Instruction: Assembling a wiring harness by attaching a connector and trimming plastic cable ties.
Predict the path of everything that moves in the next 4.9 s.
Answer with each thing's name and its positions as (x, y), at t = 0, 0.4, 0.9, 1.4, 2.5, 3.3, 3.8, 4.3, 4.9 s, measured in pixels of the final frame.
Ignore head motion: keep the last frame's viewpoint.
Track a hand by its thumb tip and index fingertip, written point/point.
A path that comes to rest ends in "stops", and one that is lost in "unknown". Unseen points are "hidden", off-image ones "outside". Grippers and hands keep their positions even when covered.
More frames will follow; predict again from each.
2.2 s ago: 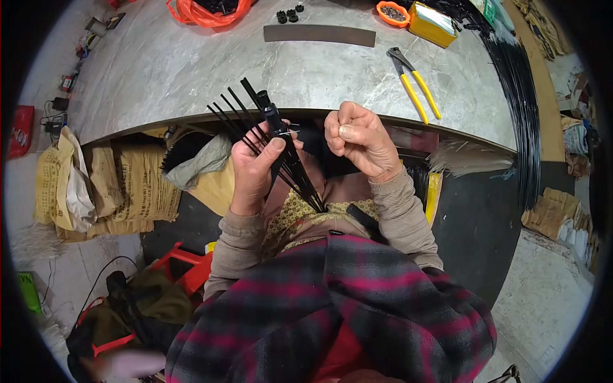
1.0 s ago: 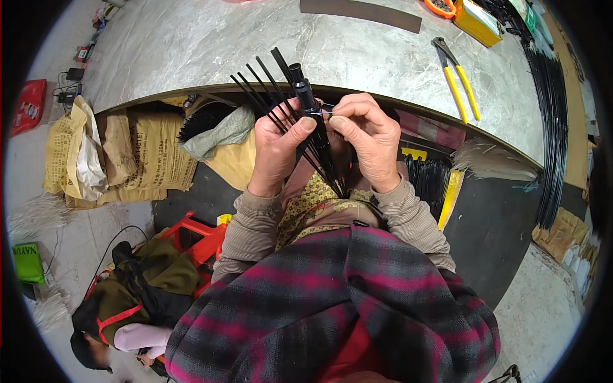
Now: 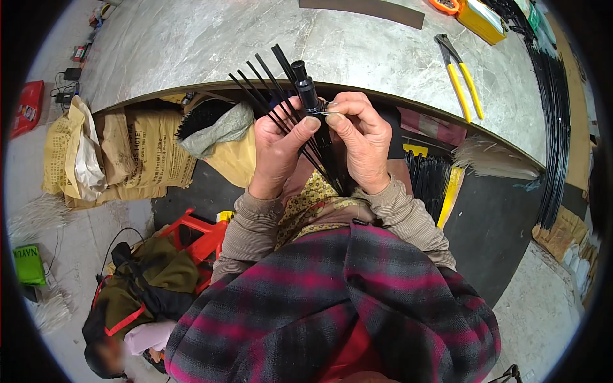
yellow-handled end-cutting pliers: (457, 71) (457, 71) (457, 71) (457, 71) (416, 120) (372, 143) stops
left hand: (315, 122)/(314, 101) (318, 121)/(316, 100) (313, 123)/(315, 105) (314, 119)/(318, 102) (311, 111)/(317, 98) (317, 114)/(323, 99) (315, 111)/(321, 95) (316, 112)/(321, 96) (320, 116)/(328, 99)
right hand: (330, 119)/(331, 112) (329, 120)/(332, 113) (329, 115)/(333, 95) (327, 112)/(327, 92) (418, 135)/(405, 132) (373, 159)/(372, 158) (374, 158)/(360, 146) (370, 161)/(363, 156) (375, 162)/(360, 145)

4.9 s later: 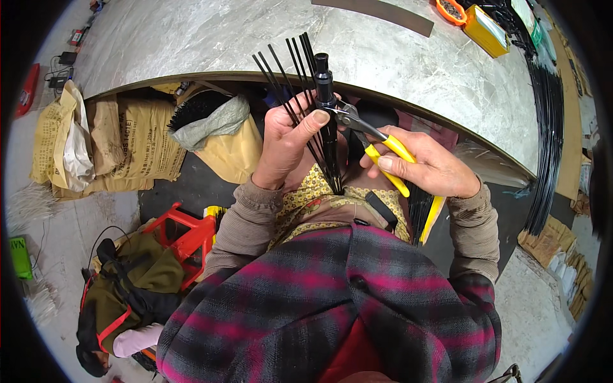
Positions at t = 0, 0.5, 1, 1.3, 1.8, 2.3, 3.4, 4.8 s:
yellow-handled end-cutting pliers: (378, 145) (379, 144) (379, 143) (382, 143) (392, 135) (378, 145) (377, 144) (384, 137)
left hand: (328, 114)/(335, 98) (327, 115)/(334, 100) (329, 116)/(335, 101) (332, 118)/(337, 100) (337, 125)/(344, 115) (324, 114)/(332, 99) (328, 116)/(333, 98) (324, 110)/(332, 96)
right hand: (381, 164)/(365, 145) (382, 164)/(372, 157) (382, 161)/(371, 149) (384, 162)/(381, 159) (401, 160)/(401, 153) (385, 169)/(371, 148) (384, 163)/(367, 147) (385, 154)/(379, 150)

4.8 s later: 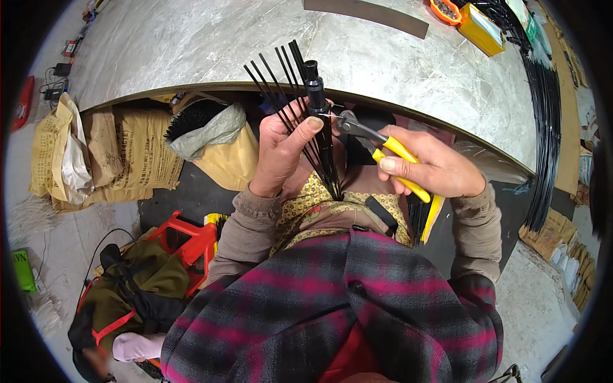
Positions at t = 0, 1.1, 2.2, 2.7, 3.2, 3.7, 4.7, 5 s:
bundle of black ribs with plastic hub: (317, 118) (308, 117) (311, 113) (311, 114) (316, 120) (312, 133) (296, 132) (290, 125)
yellow-handled end-cutting pliers: (382, 147) (362, 147) (355, 146) (352, 153) (361, 151) (367, 108) (348, 103) (344, 102)
left hand: (320, 120)/(328, 105) (312, 116)/(321, 106) (314, 113)/(321, 103) (316, 114)/(322, 102) (319, 122)/(323, 102) (317, 140)/(316, 110) (301, 136)/(302, 111) (299, 132)/(294, 108)
right hand: (383, 164)/(377, 158) (359, 160)/(355, 152) (349, 157)/(350, 154) (348, 163)/(348, 158) (345, 163)/(349, 145) (327, 139)/(347, 104) (311, 131)/(333, 102) (305, 128)/(329, 97)

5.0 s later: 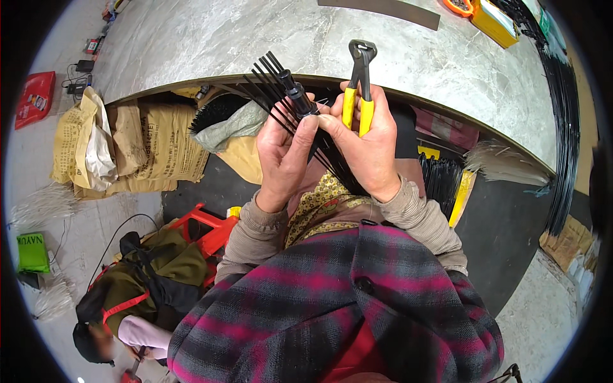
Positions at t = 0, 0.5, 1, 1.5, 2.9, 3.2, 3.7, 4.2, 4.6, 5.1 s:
bundle of black ribs with plastic hub: (306, 114) (294, 124) (298, 120) (300, 121) (294, 129) (291, 129) (271, 133) (262, 138) (259, 145) (265, 141)
yellow-handled end-cutting pliers: (359, 92) (339, 102) (334, 99) (350, 117) (346, 123) (348, 120) (319, 126) (299, 177) (284, 197) (325, 162)
left hand: (316, 120)/(311, 97) (295, 131)/(283, 106) (293, 120)/(293, 99) (295, 127)/(296, 104) (299, 139)/(299, 109) (297, 140)/(290, 107) (276, 145)/(273, 113) (265, 154)/(277, 122) (263, 161)/(273, 132) (267, 156)/(276, 113)
right hand: (321, 116)/(345, 88) (316, 126)/(336, 95) (309, 126)/(331, 93) (318, 137)/(338, 109) (319, 139)/(335, 109) (316, 139)/(331, 108) (297, 142)/(308, 115) (291, 171)/(291, 148) (287, 184)/(284, 166) (303, 177)/(303, 149)

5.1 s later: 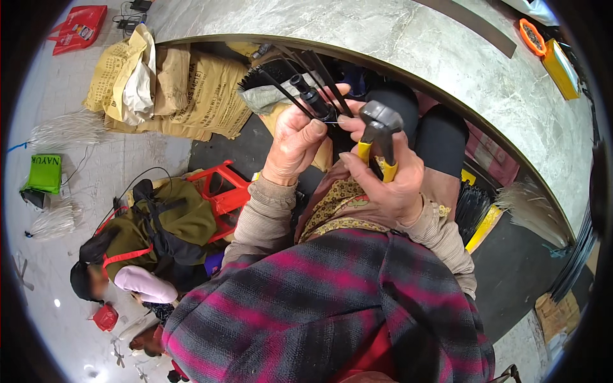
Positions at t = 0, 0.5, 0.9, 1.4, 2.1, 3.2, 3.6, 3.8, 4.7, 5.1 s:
bundle of black ribs with plastic hub: (323, 110) (329, 113) (329, 112) (314, 103) (299, 108) (317, 113) (316, 116) stops
yellow-handled end-cutting pliers: (378, 148) (397, 133) (392, 138) (381, 109) (355, 131) (366, 105) (370, 105) (370, 105) (368, 104) (370, 118)
left hand: (323, 124)/(339, 85) (328, 131)/(347, 90) (328, 128)/(342, 100) (302, 108)/(322, 87) (286, 114)/(310, 85) (308, 122)/(327, 93) (305, 124)/(325, 97) (306, 125)/(325, 99) (308, 132)/(327, 107) (310, 128)/(327, 105)
right hand: (350, 157)/(360, 128) (366, 152)/(370, 123) (360, 154)/(366, 125) (353, 130)/(360, 102) (332, 151)/(335, 122) (331, 130)/(351, 100) (334, 128)/(354, 100) (336, 127)/(354, 99) (336, 132)/(351, 104) (336, 136)/(353, 110)

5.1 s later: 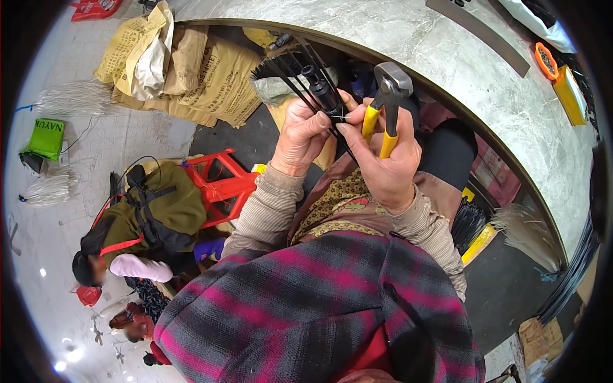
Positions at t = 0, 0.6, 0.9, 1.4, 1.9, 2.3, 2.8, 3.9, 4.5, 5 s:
bundle of black ribs with plastic hub: (332, 109) (337, 110) (338, 111) (353, 111) (378, 115) (401, 115) (395, 111) (374, 127) (376, 130) (356, 119)
yellow-handled end-cutting pliers: (384, 115) (382, 113) (392, 101) (407, 114) (439, 112) (460, 110) (453, 109) (457, 130) (457, 134) (418, 166)
left hand: (324, 116)/(343, 98) (336, 115)/(348, 90) (338, 116)/(348, 93) (347, 110)/(364, 91) (372, 118)/(398, 91) (400, 114)/(401, 86) (392, 110)/(383, 93) (383, 133)/(384, 111) (385, 139)/(388, 118) (365, 128)/(370, 106)
right hand: (348, 129)/(369, 105) (353, 123)/(372, 102) (354, 121)/(374, 96) (364, 126)/(389, 100) (394, 127)/(417, 97) (415, 124)/(436, 95) (408, 120)/(431, 94) (409, 136)/(431, 107) (408, 137)/(432, 109) (382, 157)/(398, 137)

